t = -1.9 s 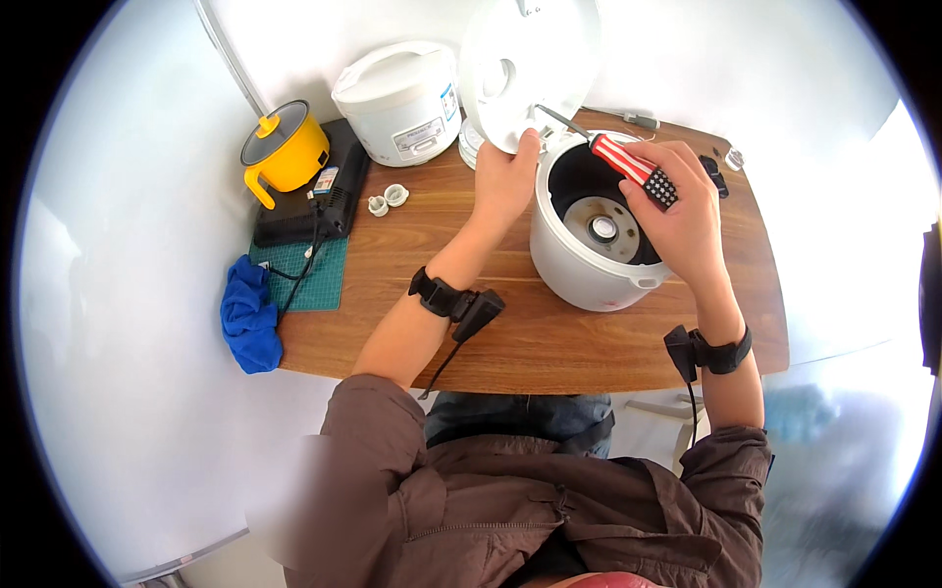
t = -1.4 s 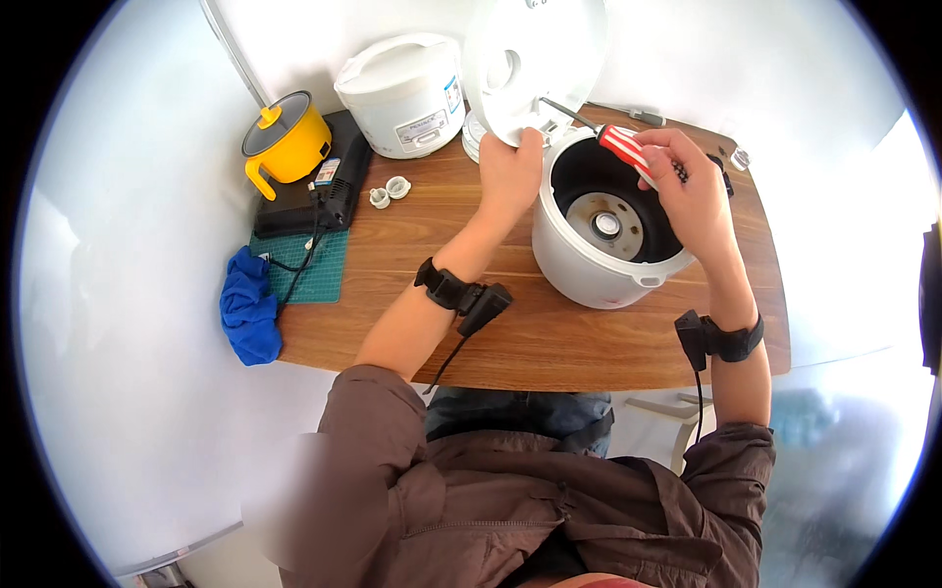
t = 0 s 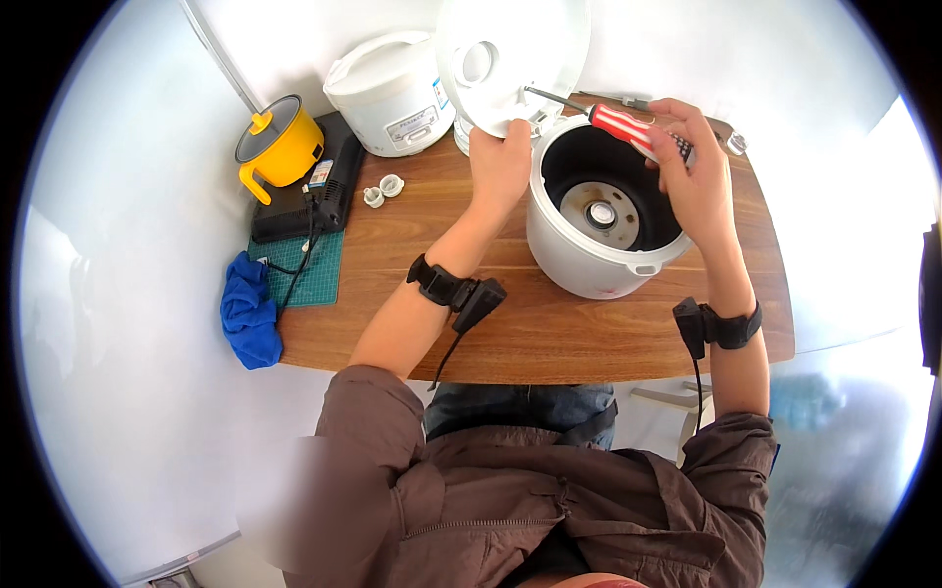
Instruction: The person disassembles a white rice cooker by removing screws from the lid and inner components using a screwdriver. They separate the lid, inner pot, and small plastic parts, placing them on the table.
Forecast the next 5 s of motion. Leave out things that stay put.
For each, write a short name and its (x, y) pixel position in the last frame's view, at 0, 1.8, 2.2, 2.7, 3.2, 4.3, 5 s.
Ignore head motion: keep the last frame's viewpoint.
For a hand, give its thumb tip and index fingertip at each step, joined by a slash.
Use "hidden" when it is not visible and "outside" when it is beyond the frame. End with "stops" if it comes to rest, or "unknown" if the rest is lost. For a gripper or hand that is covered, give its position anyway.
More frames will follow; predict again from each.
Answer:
screwdriver with stars-and-stripes handle: (618, 125) (626, 132) (648, 137) stops
left hand: (516, 122)/(528, 132) (524, 142)/(496, 147) (564, 131)/(566, 124) (524, 97)/(526, 96) (541, 103)/(541, 103) (432, 200)/(434, 195) (396, 128)/(412, 124)
right hand: (644, 137)/(654, 112) (639, 157)/(650, 121) (651, 160)/(670, 125) (649, 156)/(666, 126) (650, 154)/(665, 126) (652, 158)/(667, 132) (656, 152)/(670, 132)

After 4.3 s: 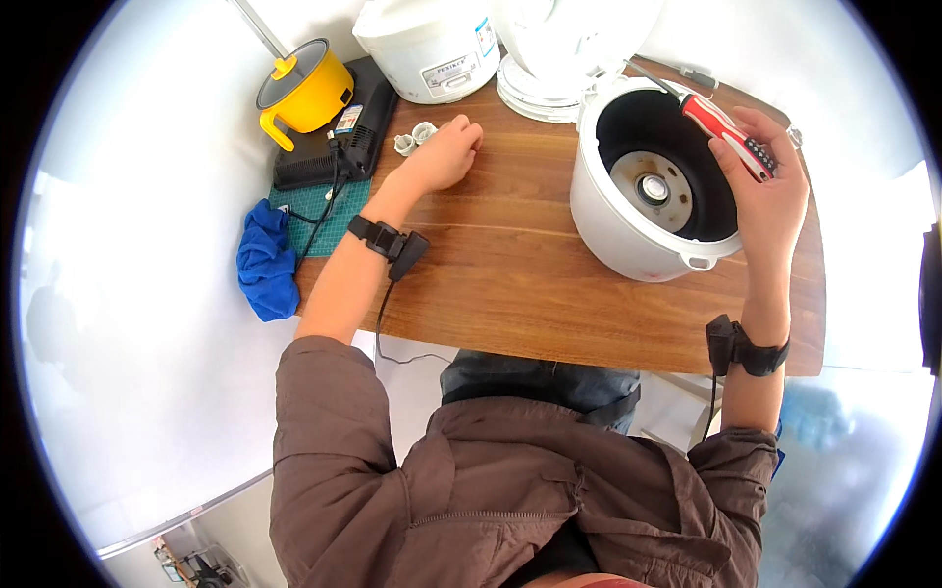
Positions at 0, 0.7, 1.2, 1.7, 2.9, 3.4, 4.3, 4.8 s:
screwdriver with stars-and-stripes handle: (709, 119) (713, 112) (712, 26) (712, 20) (735, 15) (740, 12) (734, 3) outside
white hinged rice cooker lid: (577, 22) (577, 22) (577, 22) outside outside outside outside outside
left hand: (469, 152)/(471, 147) (431, 74)/(449, 72) outside outside outside outside outside outside
right hand: (715, 140)/(734, 114) (721, 135)/(737, 116) (720, 62)/(743, 42) (716, 58)/(740, 34) (762, 57)/(772, 29) (769, 59)/(782, 19) (775, 46)/outside (767, 51)/(780, 12)

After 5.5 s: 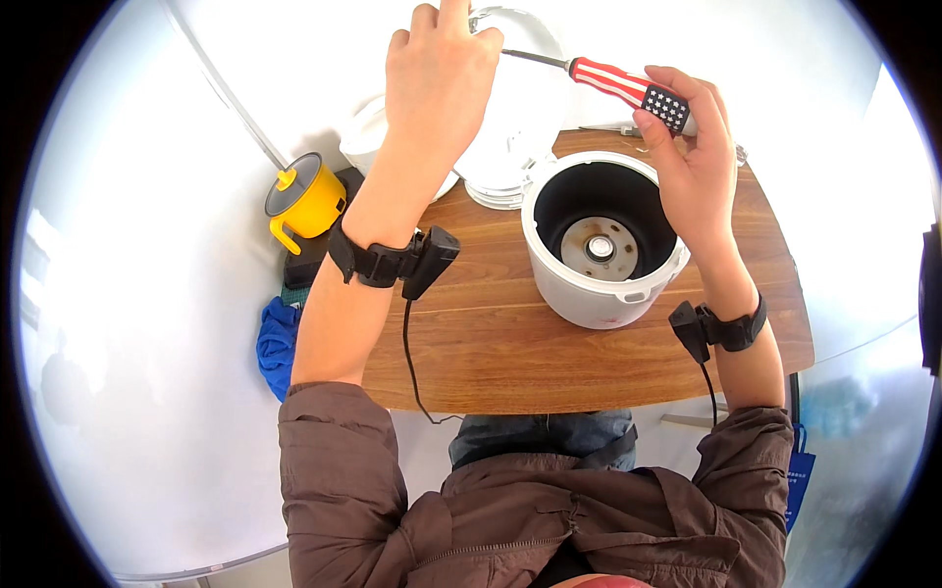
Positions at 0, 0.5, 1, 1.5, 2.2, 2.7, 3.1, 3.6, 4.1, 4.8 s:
screwdriver with stars-and-stripes handle: (603, 78) (593, 73) (596, 71) (594, 71) (597, 57) (600, 62) (603, 57) (603, 56) (600, 68) (608, 70)
white hinged rice cooker lid: (511, 96) (502, 97) (502, 97) (493, 102) (495, 105) (503, 104) (501, 105) (500, 107) (502, 106) (507, 116)
left hand: (473, 56)/(476, 56) (482, 40)/(479, 33) (398, 64)/(412, 36) (426, 61)/(452, 52) (472, 50)/(484, 42) (476, 53)/(491, 38) (471, 56)/(486, 44) (473, 57)/(485, 48) (474, 54)/(483, 44) (414, 14)/(420, 6)
right hand: (641, 113)/(646, 75) (628, 105)/(633, 67) (634, 102)/(642, 67) (633, 98)/(643, 65) (660, 65)/(647, 51) (641, 72)/(638, 23) (644, 94)/(653, 32) (645, 98)/(653, 33) (640, 91)/(644, 38) (647, 103)/(645, 54)

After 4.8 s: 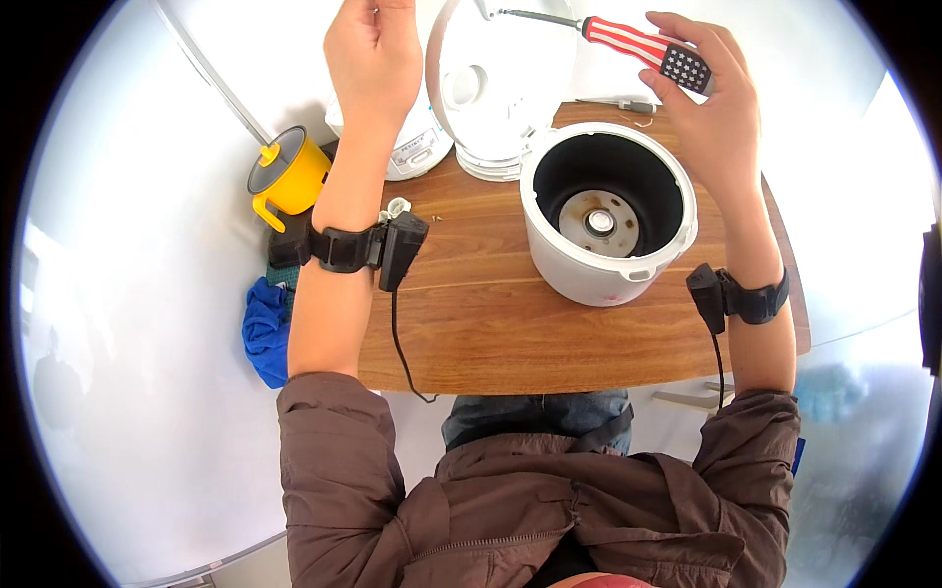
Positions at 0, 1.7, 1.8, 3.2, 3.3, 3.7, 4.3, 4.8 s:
screwdriver with stars-and-stripes handle: (618, 37) (705, 56) (707, 58) (672, 134) (672, 136) (671, 137) (667, 135) (648, 113)
white rice cooker body: (606, 213) (606, 213) (606, 213) (595, 215) (592, 216) (593, 217) (616, 214) (626, 222)
left hand: outside (495, 13)/(485, 18) (500, 13)/(491, 17) (570, 105)/(571, 111) (568, 110)/(568, 115) (565, 117)/(568, 117) (345, 94)/(346, 84) (447, 217)/(448, 211)
right hand: (659, 74)/(660, 23) (713, 88)/(726, 64) (713, 91)/(730, 69) (666, 152)/(676, 141) (667, 154)/(677, 144) (667, 157)/(678, 148) (668, 168)/(674, 156) (669, 194)/(674, 180)

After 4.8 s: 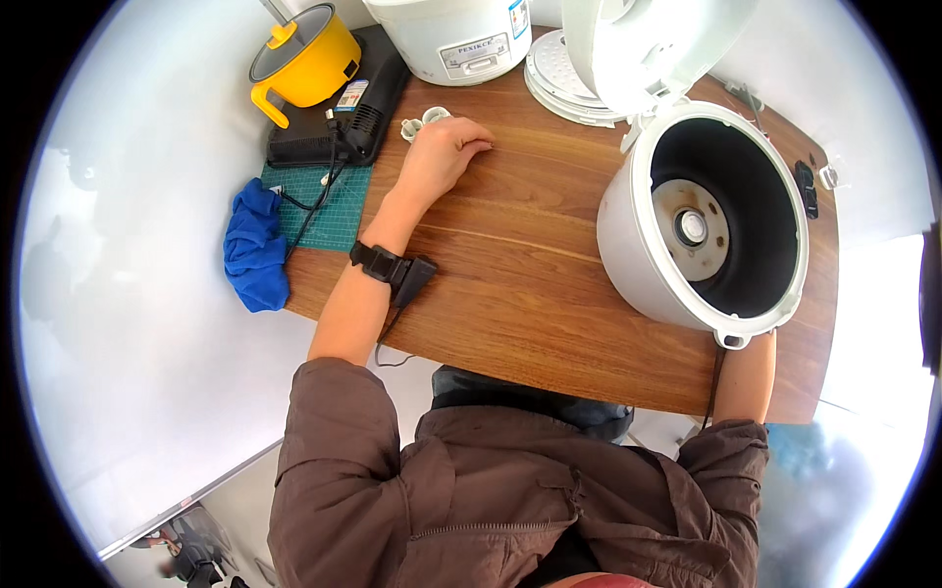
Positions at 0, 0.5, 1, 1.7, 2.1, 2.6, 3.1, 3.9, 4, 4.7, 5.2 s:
screwdriver with stars-and-stripes handle: (754, 109) (749, 108) (746, 108) (747, 145) (749, 148) (823, 178) (832, 56) (816, 48) (815, 50) (845, 114) (827, 125)
white rice cooker body: (702, 223) (704, 230) (704, 228) (691, 218) (690, 216) (734, 230) stops
white hinged rice cooker lid: (655, 37) (655, 37) (655, 37) (655, 37) outside outside (666, 22) (686, 57) (690, 72) (743, 163) (734, 180)
curved white plastic handle: hidden hidden hidden hidden hidden hidden hidden outside outside outside (473, 118)
left hand: (484, 144)/(488, 136) (495, 150)/(504, 133) (495, 143)/(501, 135) (424, 73)/(453, 61) outside outside outside (733, 8)/outside (736, 10)/outside (473, 10)/(492, 22) (460, 139)/(461, 114)
right hand: (747, 205)/(754, 190) (748, 217)/(754, 202) (751, 218)/(756, 202) (744, 175)/(753, 165) (744, 169)/(755, 162) (802, 170)/(801, 158) (803, 59)/(788, 29) (783, 54)/(778, 33) (784, 58)/(779, 39) (818, 136)/(803, 97) (804, 137)/(793, 112)

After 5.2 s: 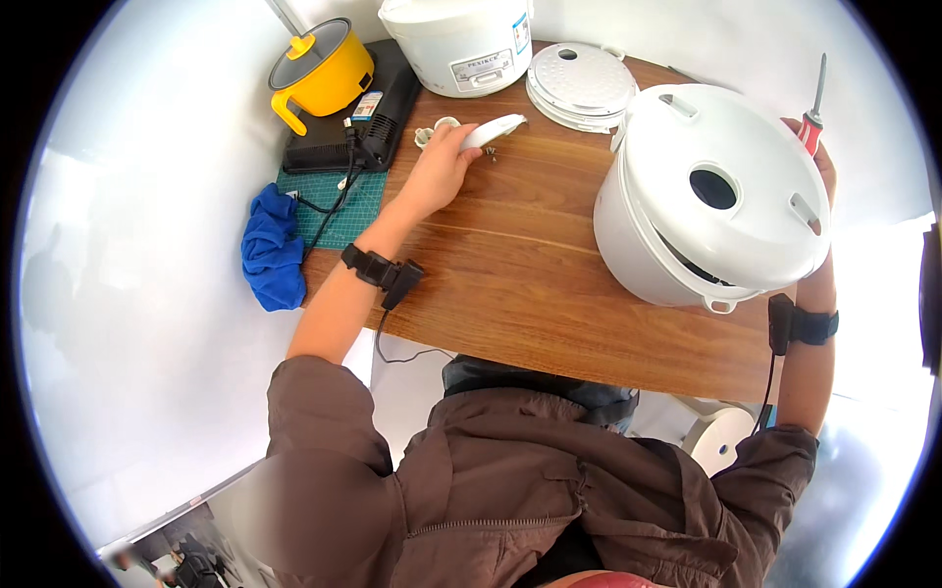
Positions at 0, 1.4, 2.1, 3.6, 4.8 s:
screwdriver with stars-and-stripes handle: (810, 132) (792, 158) (765, 177) (735, 144) (732, 139)
white rice cooker body: (670, 243) (670, 243) (668, 205) (649, 208) (643, 203)
white hinged rice cooker lid: (724, 184) (720, 119) (616, 30) (640, 32) (640, 32)
left hand: (475, 148)/(475, 126) (654, 168)/(647, 80) (562, 59)/(580, 35) (562, 26)/(631, 42) (552, 39)/(585, 11)
right hand: (786, 145)/(778, 121) (772, 150)/(771, 139) (754, 188)/(744, 173) (719, 199)/(717, 186) (723, 198)/(719, 183)

